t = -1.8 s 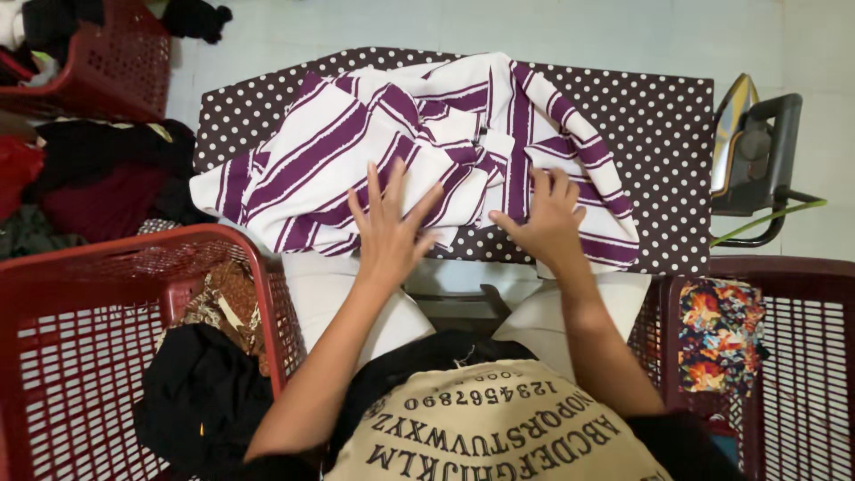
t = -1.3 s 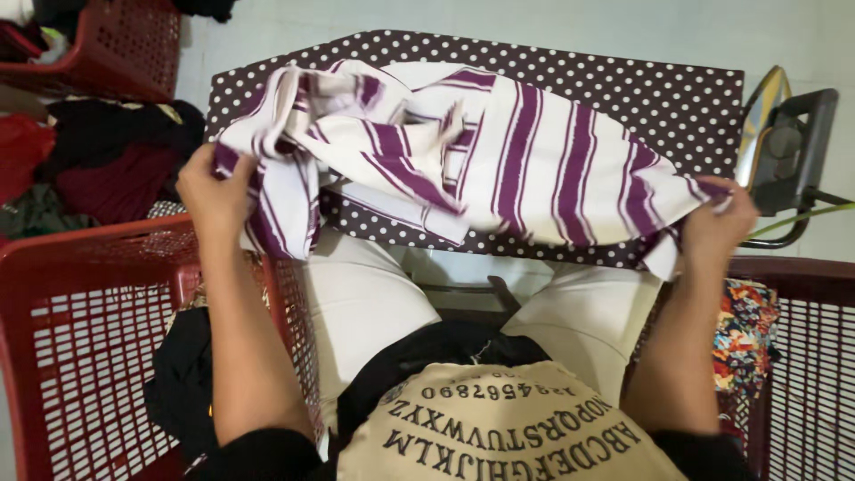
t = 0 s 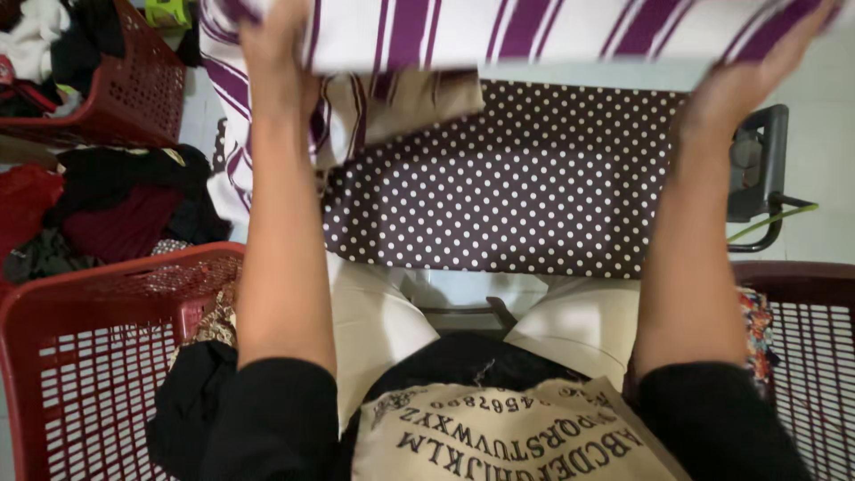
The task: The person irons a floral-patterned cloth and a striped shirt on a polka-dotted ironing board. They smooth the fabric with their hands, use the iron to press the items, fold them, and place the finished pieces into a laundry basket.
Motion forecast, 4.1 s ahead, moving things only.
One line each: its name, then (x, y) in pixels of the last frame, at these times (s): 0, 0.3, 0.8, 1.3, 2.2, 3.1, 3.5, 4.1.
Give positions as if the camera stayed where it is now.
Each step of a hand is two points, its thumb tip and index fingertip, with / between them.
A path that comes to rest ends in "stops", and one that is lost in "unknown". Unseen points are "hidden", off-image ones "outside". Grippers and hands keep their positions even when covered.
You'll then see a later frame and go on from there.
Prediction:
purple and white striped shirt: (448, 40) (425, 161) (449, 176) (466, 183) (444, 179) (443, 180) (433, 179) (427, 173)
clothes iron: (757, 163) (757, 163) (757, 163) (787, 182) (644, 244) (610, 212) (566, 219) (604, 199)
right hand: (776, 33)/outside (620, 247)/(617, 216) (708, 268)/(718, 245) (812, 153)/(837, 150) (592, 222)/(619, 224) (556, 200)/(591, 201) (524, 218)/(551, 212) (562, 183)/(595, 185)

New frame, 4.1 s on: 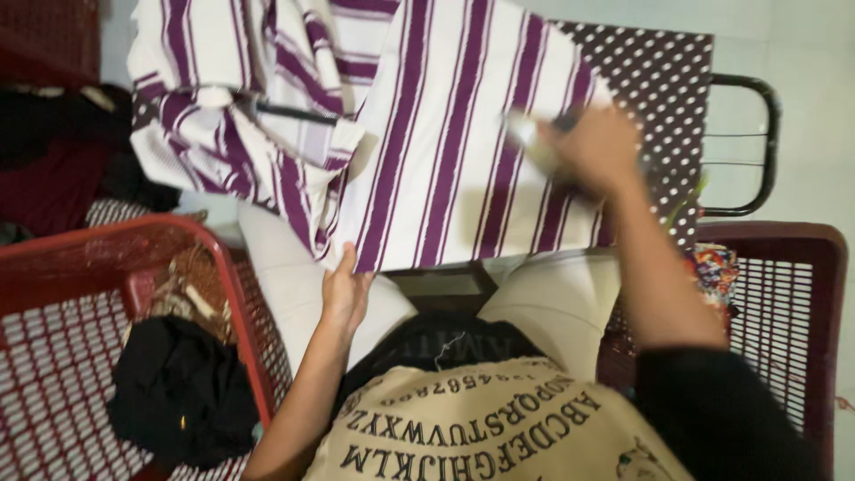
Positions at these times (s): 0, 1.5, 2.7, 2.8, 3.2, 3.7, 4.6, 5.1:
purple and white striped shirt: (387, 134) (406, 135) (438, 81) (435, 84) (436, 90) (430, 88) (444, 93) (429, 99)
clothes iron: (574, 154) (760, 57) (760, 57) (760, 57) (756, 71) (649, 128) (544, 146) (442, 159)
left hand: (348, 244)/(357, 232) (343, 184)/(329, 186) (355, 144)/(331, 136) (351, 138)/(330, 134) (362, 143)/(340, 136) (377, 163)/(370, 178) (368, 160)/(367, 178) (347, 159)/(330, 168)
right hand: (531, 138)/(567, 139) (602, 141)/(658, 126) (659, 139)/(695, 120) (695, 126)/(727, 106) (781, 45)/(830, 29) (630, 143)/(658, 128) (529, 157)/(563, 144) (446, 168)/(479, 160)

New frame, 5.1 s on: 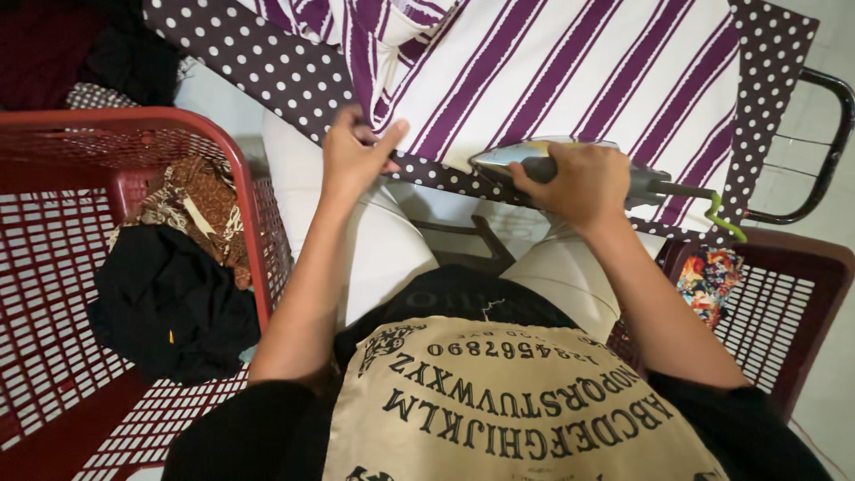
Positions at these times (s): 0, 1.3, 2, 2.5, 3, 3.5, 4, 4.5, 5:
purple and white striped shirt: (508, 80) (517, 83) (527, 103) (526, 101) (485, 65) (458, 46) (470, 44) (469, 41) (433, 33)
clothes iron: (561, 174) (477, 185) (570, 194) (653, 207) (567, 166) (537, 72) (569, 8) (618, 86) (653, 130)
left hand: (402, 125)/(377, 129) (378, 123)/(365, 123) (361, 116)/(346, 122) (365, 113)/(354, 114) (365, 113)/(349, 113) (360, 108)/(355, 113) (360, 102)/(353, 111) (380, 117)/(364, 126) (354, 109)/(334, 129)
right hand: (511, 163)/(547, 162) (442, 177)/(480, 173) (500, 181)/(530, 173) (610, 185)/(649, 177) (501, 161)/(530, 149) (481, 89)/(515, 77) outside/(548, 3) (536, 84)/(571, 94) (548, 120)/(572, 129)

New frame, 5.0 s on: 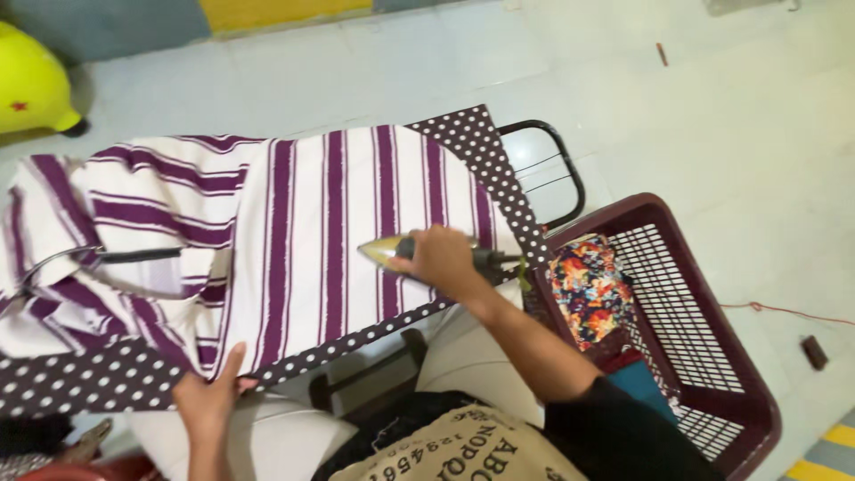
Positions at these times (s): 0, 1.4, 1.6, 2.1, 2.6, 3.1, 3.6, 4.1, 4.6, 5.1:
purple and white striped shirt: (274, 247) (300, 252) (307, 254) (293, 269) (288, 231) (204, 91) (303, 260) (291, 263) (286, 271) (274, 265)
clothes iron: (427, 258) (535, 151) (535, 151) (535, 151) (535, 151) (535, 151) (535, 151) (535, 151) (536, 135) (395, 283)
left hand: (241, 345)/(235, 370) (249, 324)/(236, 341) (241, 349)/(224, 366) (243, 386)/(235, 385) (166, 233)/(191, 227) outside (230, 359)/(217, 352) (258, 360)/(176, 355) (318, 319)/(291, 288) (316, 307)/(304, 275)
right hand: (391, 256)/(418, 244) (478, 187)/(506, 165) (489, 209)/(513, 211) (491, 258)/(507, 250) (455, 160)/(449, 159) outside (525, 250)/(524, 240) (565, 181)/(573, 187) (552, 98)/(570, 95) (388, 293)/(407, 278)

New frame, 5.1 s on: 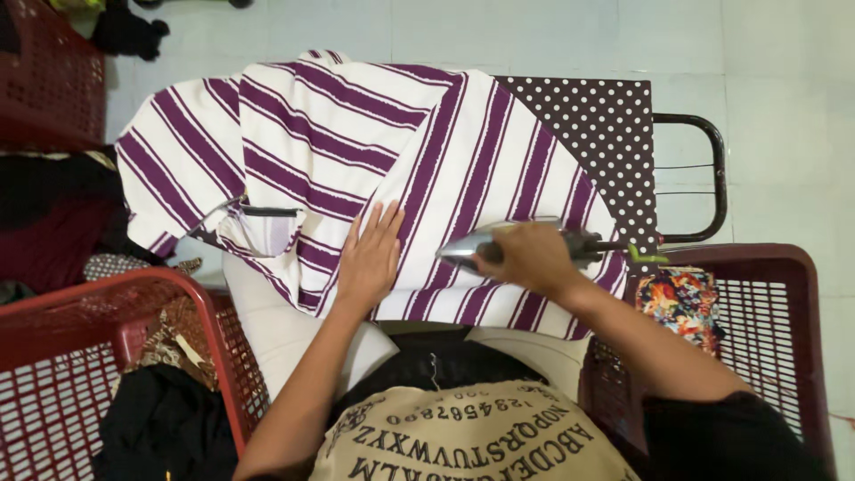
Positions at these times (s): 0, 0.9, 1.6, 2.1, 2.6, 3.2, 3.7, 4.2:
purple and white striped shirt: (374, 187) (375, 195) (375, 190) (379, 181) (391, 180) (407, 177) (409, 186) (397, 219)
clothes iron: (514, 250) (526, 130) (542, 127) (483, 260) (605, 234) (716, 163) (717, 123) (688, 141)
left hand: (398, 242)/(398, 207) (424, 270)/(373, 208) (422, 276)/(352, 222) (373, 247)/(350, 214) (488, 230)/(485, 186) (499, 223)/(491, 181) (496, 226)/(488, 181) (349, 259)/(330, 234)
right hand: (473, 255)/(493, 248) (483, 116)/(519, 110) (503, 104)/(545, 100) (436, 255)/(464, 244) (563, 209)/(598, 215) (696, 136)/(728, 145) (707, 91)/(743, 101) (642, 119)/(699, 89)

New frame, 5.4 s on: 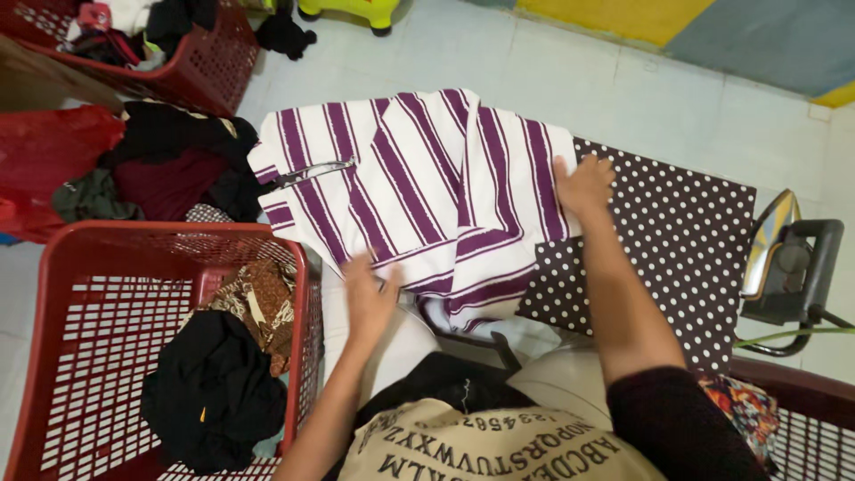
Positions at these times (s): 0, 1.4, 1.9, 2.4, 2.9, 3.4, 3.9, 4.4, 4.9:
purple and white striped shirt: (427, 194) (536, 223) (540, 225) (543, 219) (543, 221) (527, 212) (522, 218) (515, 221) (518, 213)
clothes iron: (788, 261) (788, 261) (804, 280) (670, 301) (659, 293) (706, 312) (661, 289) (617, 261) (654, 198)
left hand: (397, 267)/(373, 250) (399, 211)/(385, 213) (400, 190)/(397, 194) (388, 187)/(388, 203) (396, 195)/(391, 201) (402, 196)/(399, 197) (397, 196)/(395, 197) stops
right hand: (563, 154)/(584, 155) (721, 329)/(741, 342) (817, 264)/(846, 268) (627, 280)/(666, 284) (621, 267)/(654, 271) (668, 288)/(693, 293) (617, 275)/(642, 270) (566, 256)/(590, 259) (616, 173)/(644, 179)

